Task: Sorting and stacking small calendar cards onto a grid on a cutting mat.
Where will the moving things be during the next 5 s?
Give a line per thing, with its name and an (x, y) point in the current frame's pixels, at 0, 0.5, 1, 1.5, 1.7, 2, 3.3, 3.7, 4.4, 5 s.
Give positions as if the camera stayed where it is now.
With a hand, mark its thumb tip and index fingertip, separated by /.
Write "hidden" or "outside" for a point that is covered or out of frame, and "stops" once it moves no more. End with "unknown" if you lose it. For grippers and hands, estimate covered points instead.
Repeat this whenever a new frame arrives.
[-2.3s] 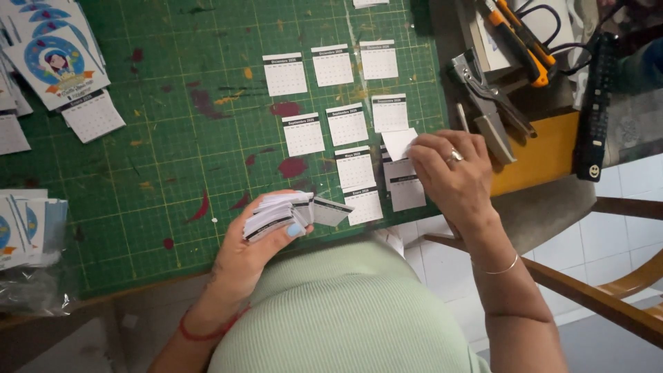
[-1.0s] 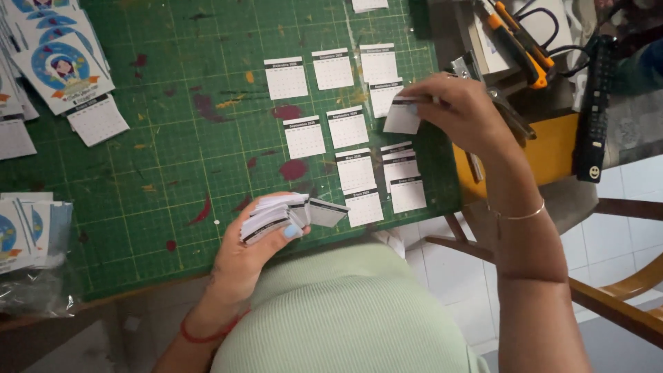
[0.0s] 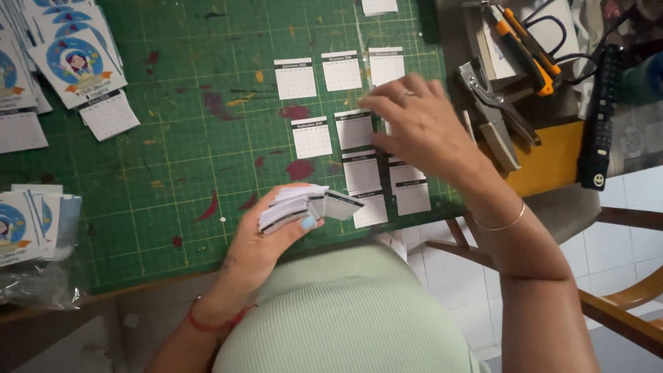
stack of small calendar cards: (291, 207) (290, 209) (291, 211) (285, 210) (282, 212) (283, 209) (256, 200) (252, 196) (259, 202) (264, 204)
small white calendar card: (354, 128) (356, 128) (358, 128) (349, 104) (348, 101) hidden hidden (345, 100) stops
small white calendar card: (312, 137) (312, 137) (312, 137) (312, 137) (312, 137) (312, 137) (300, 104) stops
small white calendar card: hidden hidden hidden hidden hidden hidden (311, 192) (302, 184) (311, 168) (310, 160)
left hand: (312, 222)/(315, 190) (310, 225)/(307, 186) (311, 225)/(311, 186) (304, 225)/(308, 193) (302, 227)/(305, 195) (305, 226)/(300, 187) (274, 213)/(268, 182) (272, 210)/(259, 175) (280, 219)/(273, 177) (283, 218)/(278, 181)
right hand: (371, 138)/(359, 99) (371, 141)/(359, 100) (369, 140)/(367, 109) (359, 91)/(362, 85) (357, 92)/(359, 72) (335, 136)/(334, 111) (312, 100)/(314, 77) (305, 173)/(306, 171) (331, 154)/(328, 153) (331, 143)/(324, 149)

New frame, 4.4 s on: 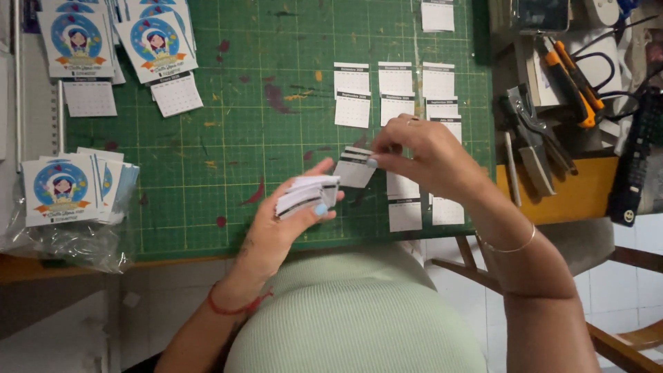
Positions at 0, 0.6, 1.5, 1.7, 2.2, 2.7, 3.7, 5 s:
stack of small calendar cards: (307, 195) (307, 197) (297, 192) (292, 189) (322, 194) (332, 186) (341, 186) (321, 189)
small white calendar card: (355, 169) (357, 161) (352, 128) stops
small white calendar card: hidden (359, 185) (348, 182) (347, 173) (404, 143) (397, 127) stops
small white calendar card: hidden hidden hidden hidden hidden hidden (412, 171) (501, 102)
left hand: (325, 213)/(322, 172) (325, 213)/(323, 178) (309, 209)/(302, 178) (312, 200)/(302, 168) (337, 209)/(335, 177) (346, 192)/(351, 168) (355, 199)/(355, 168) (338, 206)/(336, 172)
right hand: (378, 158)/(376, 157) (381, 147)/(373, 152) (367, 110)/(371, 96) (372, 163)/(370, 157) (430, 135)/(429, 127) (403, 109)/(416, 91) (428, 163)/(418, 163) (511, 104)/(506, 81)

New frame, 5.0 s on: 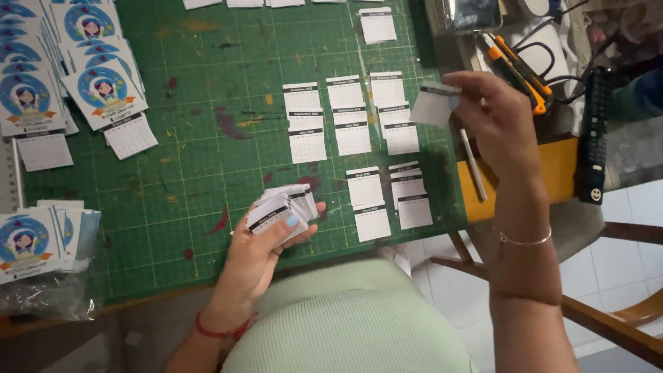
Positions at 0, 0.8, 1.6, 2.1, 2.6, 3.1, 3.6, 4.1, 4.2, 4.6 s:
stack of small calendar cards: (280, 209) (400, 176) (399, 173) (397, 173) (395, 173) (319, 197) (280, 181) (280, 176) (279, 176) (294, 181)
small white calendar card: (435, 105) (407, 77) (393, 90) (388, 94) stops
silver craft knife: (472, 166) (472, 166) (472, 166) (472, 166) (471, 143) (419, 85) (413, 80) (401, 100) (401, 101) (366, 127)
left hand: (298, 224)/(293, 190) (399, 181)/(396, 183) (392, 184)/(393, 180) (391, 182)/(393, 183) (385, 182)/(407, 156) (332, 220)/(344, 183) (298, 189)/(294, 158) (298, 185)/(292, 153) (298, 183)/(292, 153) (305, 192)/(297, 161)
right hand: (451, 104)/(442, 83) (432, 67)/(420, 58) (409, 81)/(400, 77) (435, 86)/(437, 78) (468, 158)/(481, 159) (434, 95)/(435, 93) (437, 90)/(430, 86) (424, 113)/(421, 107) (426, 114)/(420, 107) (393, 147)/(376, 131)

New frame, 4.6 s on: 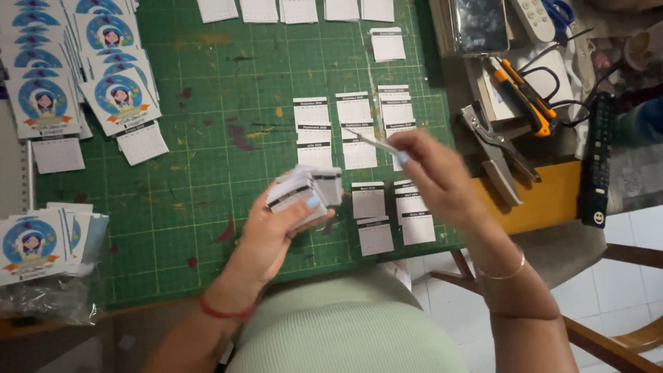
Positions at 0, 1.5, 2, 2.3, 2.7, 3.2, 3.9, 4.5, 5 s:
stack of small calendar cards: (302, 193) (323, 211) (347, 206) (365, 187) (363, 181) (364, 179) (364, 179) (363, 178) (285, 111)
silver craft knife: (377, 144) (376, 152) (388, 90) (383, 59) (377, 67) (365, 81) (377, 99) (372, 99) (376, 75)
small white calendar card: hidden (359, 181) (387, 121) (369, 93) (364, 100) (357, 111) stops
left hand: (313, 204)/(306, 173) (337, 227)/(333, 195) (347, 225)/(363, 199) (361, 196)/(376, 191) (364, 190)/(370, 189) (355, 195)/(369, 181) (355, 193)/(369, 180) (355, 193)/(369, 177) (300, 131)/(301, 99)
right hand: (401, 163)/(384, 146) (372, 175)/(370, 176) (406, 115)/(401, 109) (389, 79)/(384, 77) (385, 86)/(375, 82) (378, 102)/(370, 94) (396, 114)/(385, 104) (392, 113)/(385, 106) (375, 92)/(371, 95)

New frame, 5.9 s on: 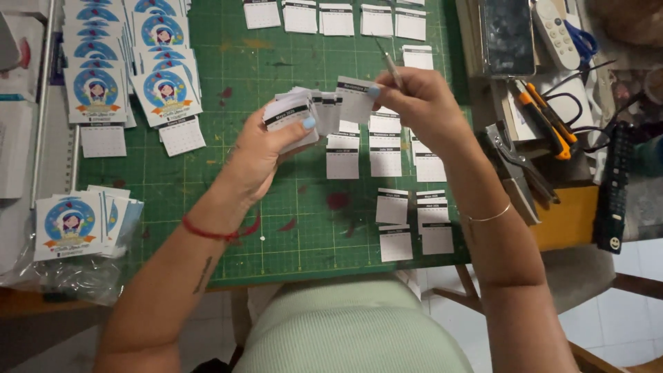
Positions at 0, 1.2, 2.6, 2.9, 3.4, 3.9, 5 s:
stack of small calendar cards: (296, 117) (322, 186) (323, 186) (322, 186) (322, 187) (321, 185) (295, 122)
silver craft knife: (391, 67) (372, 80) (381, 107) (377, 109) (372, 108) (366, 106) (363, 90)
small white calendar card: (355, 100) (348, 108) (345, 123) stops
left hand: (311, 125)/(306, 99) (315, 199)/(323, 198) (316, 198)/(342, 167) (318, 200)/(342, 167) (318, 203)/(341, 173) (315, 199)/(340, 172) (317, 129)/(310, 104)
right hand: (376, 91)/(369, 100) (372, 100)/(365, 92) (390, 112)/(384, 103) (391, 118)/(384, 114) (386, 116)/(381, 115) (381, 113)/(378, 113) (354, 109)/(353, 118)

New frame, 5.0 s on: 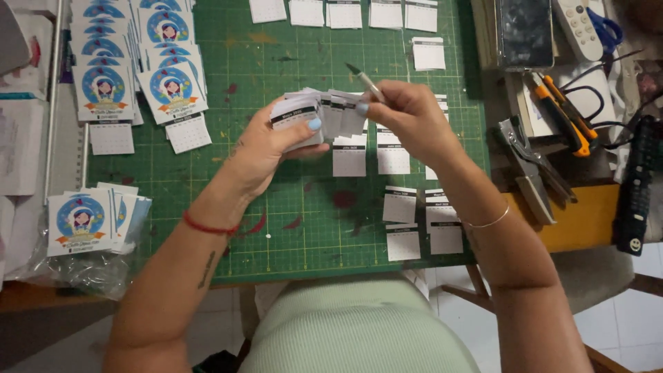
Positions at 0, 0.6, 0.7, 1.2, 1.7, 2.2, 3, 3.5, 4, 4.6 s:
stack of small calendar cards: (299, 118) (300, 118) (305, 122) (301, 117) (298, 117) (205, 77) (213, 85) (220, 90) (258, 111) (245, 103)
silver craft knife: (369, 84) (386, 65) (386, 66) (385, 65) (388, 51) (361, 68) (317, 95) (327, 77) (324, 58) (327, 65)
small white calendar card: (349, 114) (360, 104) (358, 105) (351, 103) (342, 99) (327, 106) (298, 127) (295, 133) stops
small white calendar card: hidden hidden hidden hidden hidden (241, 34) (241, 43) (251, 50) (302, 82) (312, 85)
left hand: (321, 125)/(315, 100) (319, 131)/(315, 102) (323, 136)/(320, 106) (315, 135)/(324, 109) (310, 134)/(321, 105) (227, 98)/(218, 58) (230, 98)/(219, 63) (239, 104)/(236, 71) (278, 128)/(280, 95) (262, 109)/(262, 84)
right hand: (360, 104)/(359, 114) (372, 96)/(372, 100) (366, 95)/(368, 100) (373, 95)/(371, 98) (373, 90)/(371, 90) (353, 99)/(356, 102) (329, 109)/(334, 115) (331, 98)/(334, 80) (320, 84)/(324, 91) (319, 92)/(322, 99)

